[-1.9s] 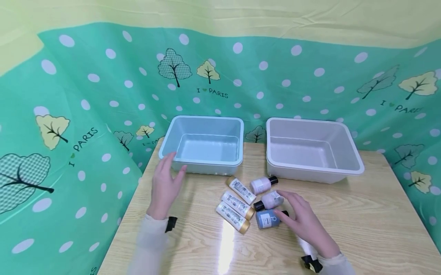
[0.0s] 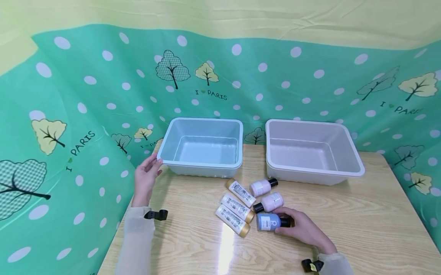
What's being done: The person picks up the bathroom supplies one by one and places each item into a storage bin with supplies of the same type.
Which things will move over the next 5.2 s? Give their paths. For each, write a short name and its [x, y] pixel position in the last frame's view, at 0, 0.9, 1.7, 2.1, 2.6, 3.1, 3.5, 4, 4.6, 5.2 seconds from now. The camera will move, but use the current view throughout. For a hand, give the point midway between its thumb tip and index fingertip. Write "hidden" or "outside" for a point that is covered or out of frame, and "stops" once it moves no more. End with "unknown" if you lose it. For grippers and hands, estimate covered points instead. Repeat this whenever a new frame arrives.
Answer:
blue bottle with black cap: [271, 222] [274, 217] [267, 200] [257, 187] [233, 154] [207, 121] [196, 117] [199, 137] [207, 151] [207, 151]
right hand: [272, 223] [276, 217] [269, 201] [259, 188] [235, 154] [206, 121] [194, 117] [199, 136] [204, 144] [208, 128]

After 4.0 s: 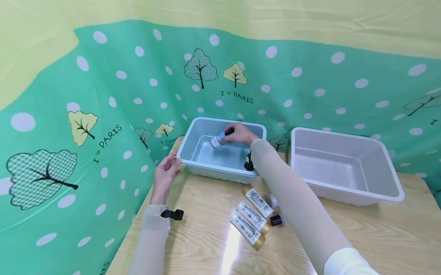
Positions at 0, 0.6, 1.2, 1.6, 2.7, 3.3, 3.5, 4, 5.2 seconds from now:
blue bottle with black cap: [220, 139] [227, 154] stops
pale pink bottle with black cap: [279, 220] [279, 220] [279, 220] [279, 220] [279, 220] [293, 222] [293, 222] [292, 221] [293, 217]
right hand: [220, 138] [224, 146] [232, 132] [251, 150] [296, 207] [297, 215] stops

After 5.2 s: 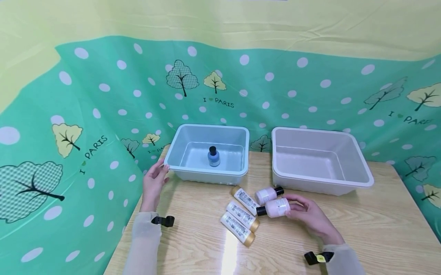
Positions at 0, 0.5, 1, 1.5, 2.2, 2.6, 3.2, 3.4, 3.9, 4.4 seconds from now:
pale pink bottle with black cap: [275, 208] [265, 196] [248, 172] [218, 135] [196, 127] [196, 136] [194, 141] [193, 158] stops
right hand: [284, 207] [275, 193] [260, 167] [234, 130] [209, 126] [206, 135] [209, 139] [211, 136] [214, 128] [246, 153]

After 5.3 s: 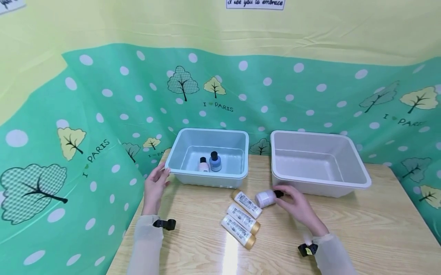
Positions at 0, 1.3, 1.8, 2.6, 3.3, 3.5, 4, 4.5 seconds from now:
lavender bottle with black cap: [268, 198] [266, 196] [266, 196] [259, 178] [220, 134] [210, 129] [203, 144] [205, 147]
right hand: [274, 195] [267, 197] [268, 197] [261, 179] [221, 133] [211, 128] [203, 142] [204, 145]

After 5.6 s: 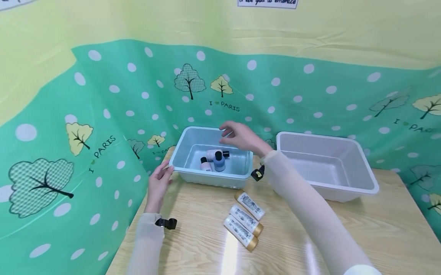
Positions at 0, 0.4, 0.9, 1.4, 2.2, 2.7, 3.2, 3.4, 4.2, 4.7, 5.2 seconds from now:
white tube with gold cap: [249, 205] [249, 205] [249, 205] [249, 205] [249, 205] [249, 205] [249, 205] [255, 209] [256, 207] [261, 206] [287, 207]
left hand: [166, 164] [165, 163] [173, 171] [191, 183] [250, 177] [277, 170] stops
right hand: [217, 135] [234, 147] [260, 175] [272, 192] [284, 208] [282, 213] [268, 207] [258, 208] [256, 209] [267, 208] [299, 209]

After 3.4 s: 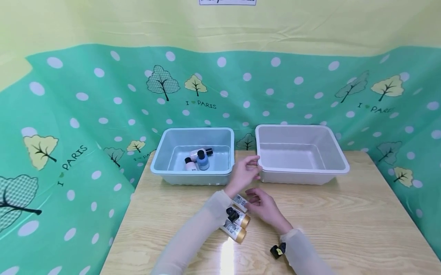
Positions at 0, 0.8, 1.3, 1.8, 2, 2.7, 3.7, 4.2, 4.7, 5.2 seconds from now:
white tube with gold cap: [240, 202] [242, 200] [246, 199] [269, 196] [281, 191] [292, 136] [279, 152] [280, 160] stops
right hand: [244, 200] [242, 202] [252, 199] [280, 196] [294, 192] [304, 136] [282, 145] [285, 135] [284, 145] [266, 192]

